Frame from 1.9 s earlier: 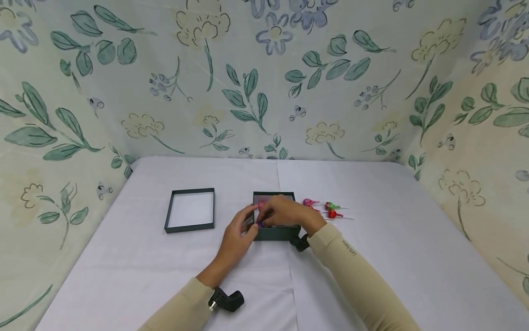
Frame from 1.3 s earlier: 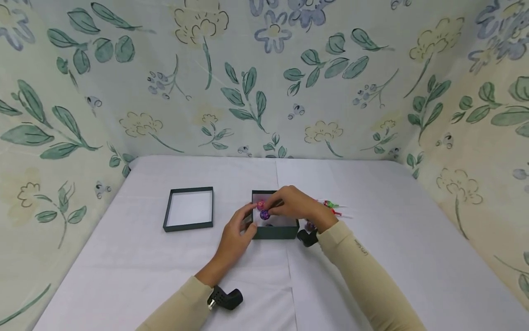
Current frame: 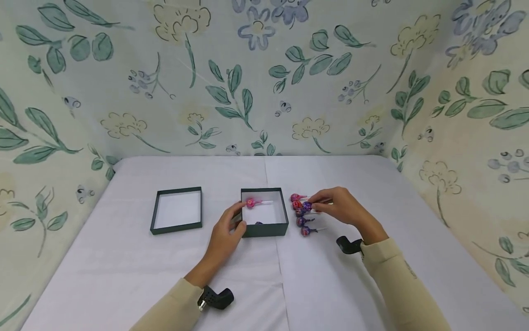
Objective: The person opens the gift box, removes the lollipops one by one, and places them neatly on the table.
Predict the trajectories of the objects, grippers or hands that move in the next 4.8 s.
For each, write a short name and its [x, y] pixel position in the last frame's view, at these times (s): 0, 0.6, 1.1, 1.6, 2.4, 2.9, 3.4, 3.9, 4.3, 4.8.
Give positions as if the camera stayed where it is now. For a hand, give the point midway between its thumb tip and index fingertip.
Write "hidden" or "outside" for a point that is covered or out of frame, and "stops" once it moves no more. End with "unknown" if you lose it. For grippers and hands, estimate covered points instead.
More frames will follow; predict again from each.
purple lollipop: [307, 207] [318, 214] stops
right hand: [315, 206] [326, 213] [328, 216] [329, 215] [332, 211] [318, 206] [299, 202] [277, 205] [265, 212] [259, 221]

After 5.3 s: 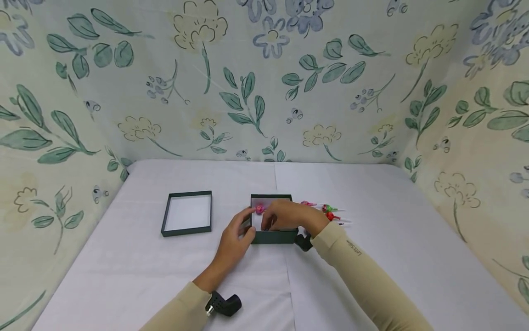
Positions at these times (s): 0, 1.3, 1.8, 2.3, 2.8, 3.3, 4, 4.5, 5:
purple lollipop: hidden [268, 215] [289, 204] [311, 215] [326, 227] [331, 231] stops
right hand: [268, 232] [270, 216] [293, 207] [314, 217] [328, 230] [334, 234] [335, 234] [332, 232] [304, 215]

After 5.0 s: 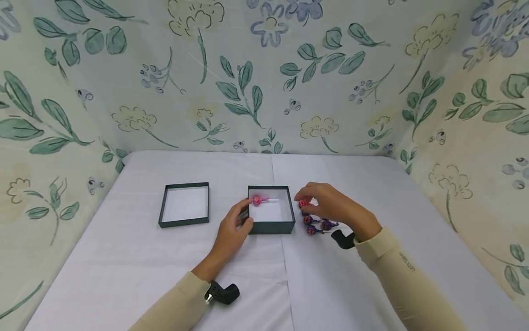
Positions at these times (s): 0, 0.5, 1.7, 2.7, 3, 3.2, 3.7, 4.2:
pink lollipop: [257, 200] [257, 200] [257, 204] [260, 200] [263, 199] [271, 196] [308, 209] [331, 225]
right hand: [301, 208] [272, 200] [260, 206] [262, 204] [268, 202] [276, 199] [315, 213] [335, 231]

